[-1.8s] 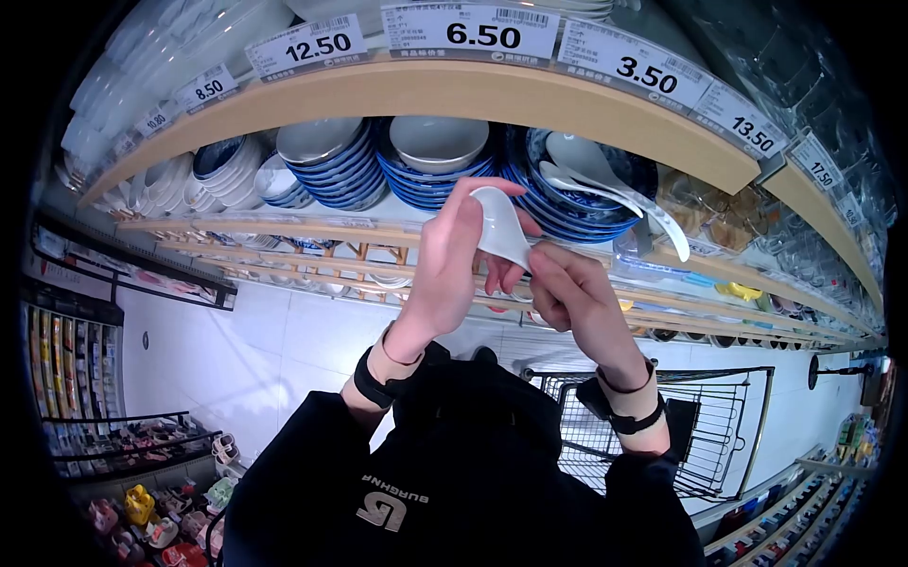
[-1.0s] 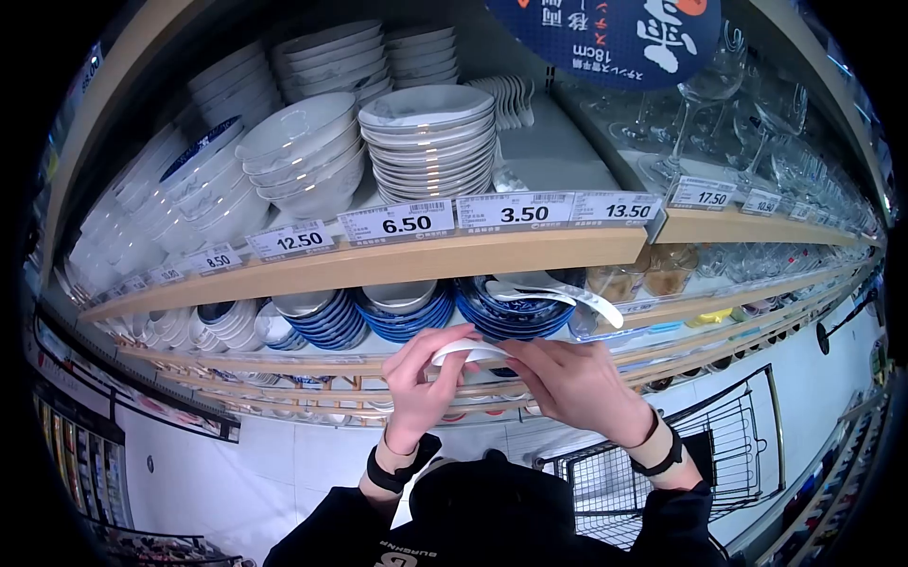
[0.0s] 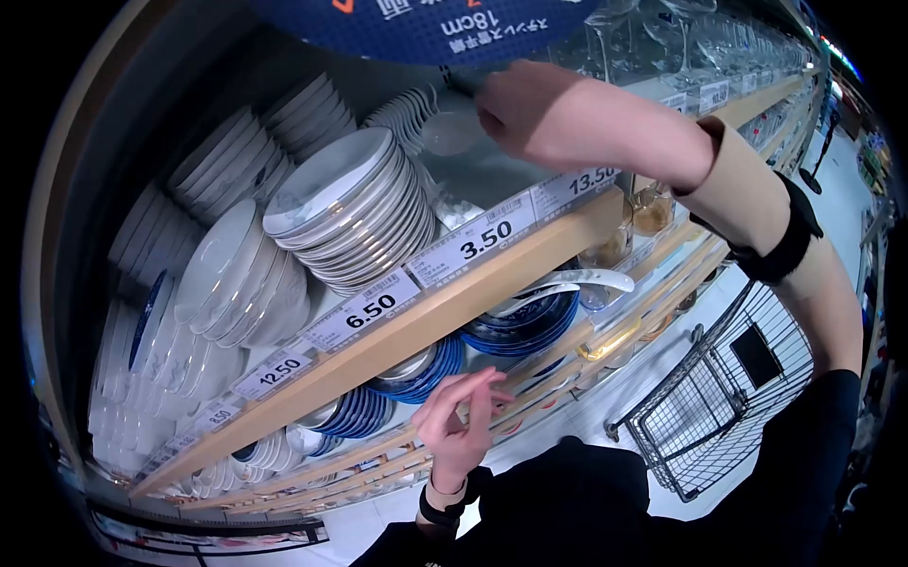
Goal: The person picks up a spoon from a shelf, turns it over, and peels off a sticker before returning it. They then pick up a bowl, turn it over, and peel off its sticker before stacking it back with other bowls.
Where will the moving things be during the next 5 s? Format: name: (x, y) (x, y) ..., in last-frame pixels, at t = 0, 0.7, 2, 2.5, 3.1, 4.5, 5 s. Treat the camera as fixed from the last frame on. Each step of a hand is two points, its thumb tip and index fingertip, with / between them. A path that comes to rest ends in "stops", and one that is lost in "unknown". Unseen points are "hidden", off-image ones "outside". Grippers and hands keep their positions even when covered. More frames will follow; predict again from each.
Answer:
small white ceramic spoon: (460, 132) (428, 152) hidden hidden hidden hidden hidden
left hand: (477, 383)/(487, 368) (464, 385)/(468, 367) (461, 375)/(468, 358) (468, 376)/(475, 359) (475, 377)/(481, 359) (499, 406)/(500, 392) (481, 375)/(481, 349)
right hand: (491, 124)/(507, 129) (449, 155)/(461, 152) (449, 216)/(468, 165) (459, 218)/(469, 173) (446, 198)/(472, 163) (533, 284)/(512, 281) (562, 290)/(537, 281)

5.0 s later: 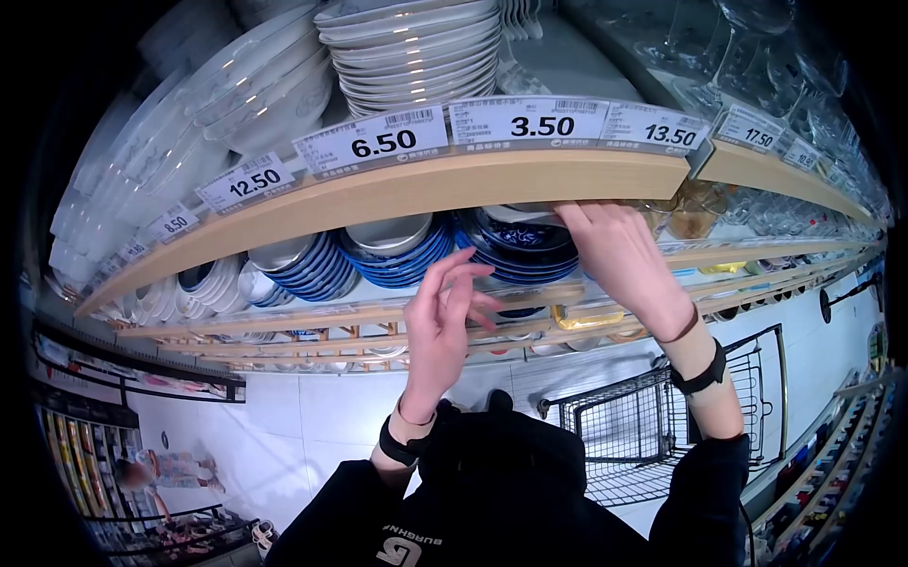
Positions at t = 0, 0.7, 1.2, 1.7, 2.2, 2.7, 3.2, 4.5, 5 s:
medium white ceramic spoon with patterned handle: (531, 217) (519, 297) (513, 331) (501, 338) (511, 337) (513, 339) (518, 336) (515, 328) (516, 323)
left hand: (465, 278)/(475, 254) (500, 282)/(510, 272) (489, 313)/(486, 305) (478, 320)/(471, 321) (484, 317)/(477, 327) (492, 317)/(491, 313) (506, 317)/(508, 303) (476, 291)/(514, 292) (480, 291)/(514, 271)
right hand: (582, 235)/(562, 213) (537, 333)/(534, 317) (579, 336)/(543, 301) (561, 335)/(531, 307) (570, 340)/(538, 310) (564, 342)/(539, 312) (552, 343)/(542, 319) (558, 335)/(531, 352) (555, 335)/(533, 350)

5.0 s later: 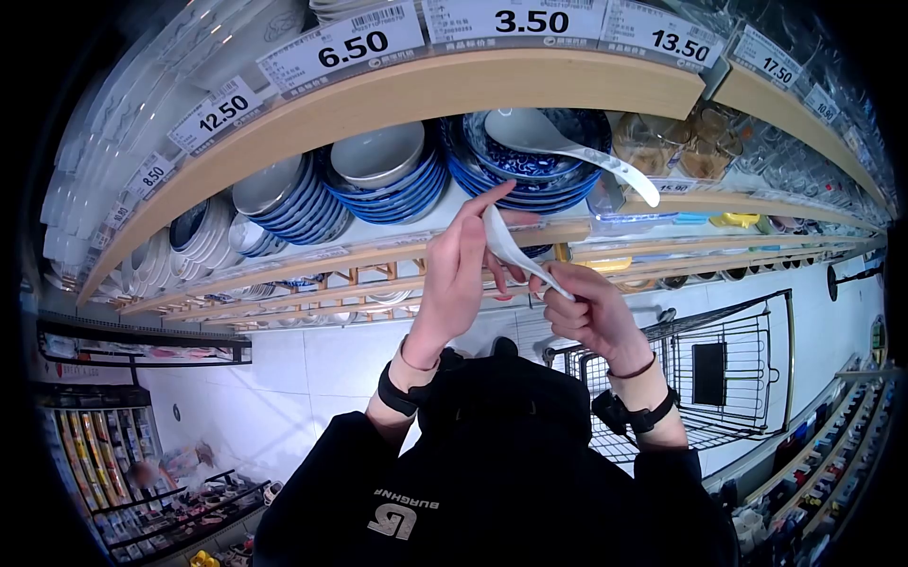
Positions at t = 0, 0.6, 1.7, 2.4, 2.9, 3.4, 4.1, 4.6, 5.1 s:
medium white ceramic spoon with patterned handle: (514, 251) (508, 244) outside outside outside outside outside outside outside
left hand: (471, 213)/(511, 195) (490, 229)/(503, 216) (483, 217)/(496, 191) (496, 207)/(516, 192) (496, 201)/(512, 190) (542, 161)/(565, 137) (657, 27)/outside (672, 42)/(608, 17) (667, 47)/(606, 14)
right hand: (558, 268)/(534, 286) (544, 283)/(540, 270) outside outside outside outside outside outside outside

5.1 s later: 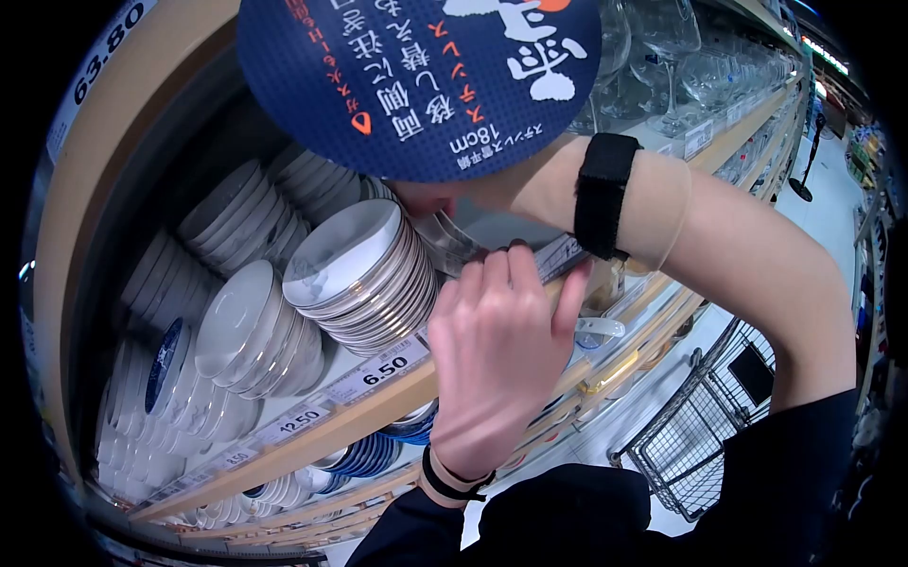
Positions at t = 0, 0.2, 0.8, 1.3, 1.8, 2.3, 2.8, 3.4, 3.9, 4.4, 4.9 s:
left hand: (571, 272)/(524, 271) (567, 277)/(517, 269) (565, 279)/(515, 263) (568, 284)/(517, 283) (568, 287)/(517, 260) (570, 286)/(517, 265) (567, 288)/(511, 263) stops
right hand: (428, 209)/(446, 189) (432, 205)/(449, 186) (422, 210)/(437, 192) (421, 208)/(436, 191) (431, 203)/(442, 187) (438, 205)/(449, 192) (439, 211)/(448, 198) (433, 216)/(439, 205) (424, 212)/(427, 202) (416, 212)/(418, 204) (425, 211)/(426, 203)

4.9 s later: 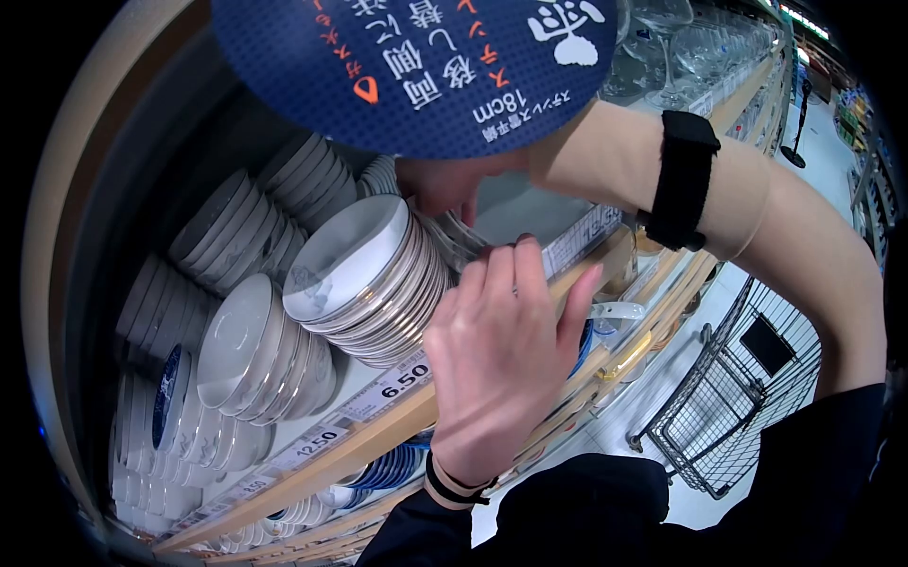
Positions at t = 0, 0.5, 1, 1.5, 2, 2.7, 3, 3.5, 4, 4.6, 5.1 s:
medium white ceramic spoon with patterned handle: (460, 228) (451, 223) (444, 218) (444, 218) (444, 218) (444, 218) (444, 218) hidden hidden hidden hidden
large white ceramic ladle: (604, 310) (604, 310) (604, 310) (604, 310) (604, 310) (568, 351) (590, 390) (588, 447) (447, 559) outside outside
left hand: (586, 275)/(530, 266) (581, 275)/(528, 254) (577, 274)/(525, 254) (568, 274)/(526, 250) (627, 395)/(622, 384) (559, 373)/(578, 359) (543, 376)/(564, 355) (552, 402)/(559, 385) (486, 519)/(453, 457) (421, 537)/(440, 508) (480, 549)/(522, 564)
right hand: (428, 206)/(428, 198) (434, 195)/(429, 188) (516, 221)/(485, 207) (669, 274)/(656, 259) (625, 327)/(619, 303) (627, 320)/(592, 307) (668, 333)/(635, 332) (631, 439)/(625, 439) (592, 432)/(578, 432) (500, 562)/outside outside

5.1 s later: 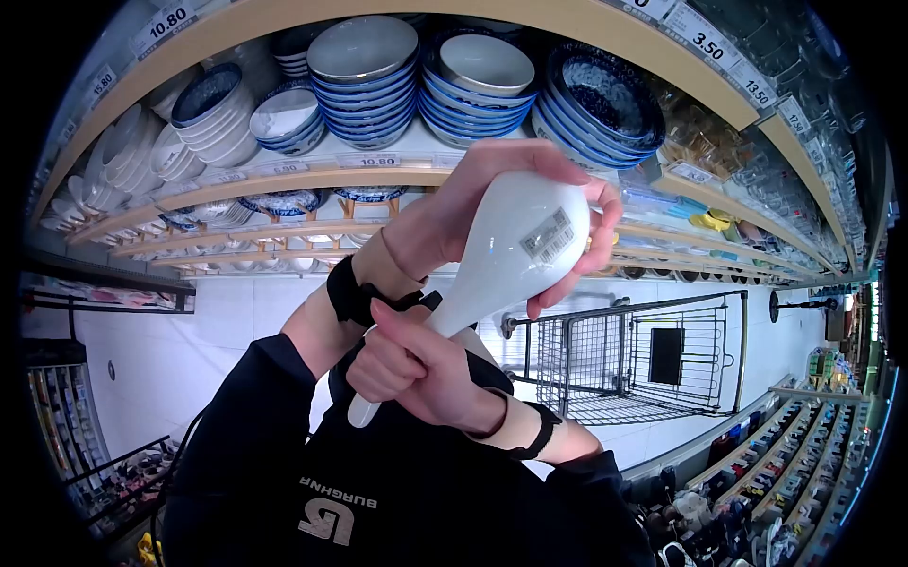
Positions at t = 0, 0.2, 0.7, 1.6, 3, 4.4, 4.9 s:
large white ceramic ladle: (508, 255) (494, 265) (436, 199) (459, 174) (492, 179) (499, 244) (500, 229)
left hand: (580, 171)/(595, 242) (582, 179)/(588, 261) (455, 99)/(511, 147) (442, 152)/(451, 154) (448, 145)/(481, 135) (433, 194)/(491, 110) (436, 148)/(485, 124)
right hand: (382, 294)/(426, 364) (369, 294)/(411, 365) (399, 281)/(428, 337) (521, 236)/(525, 245) (555, 239)/(584, 239) (570, 283)/(597, 276) (542, 279)/(525, 339)

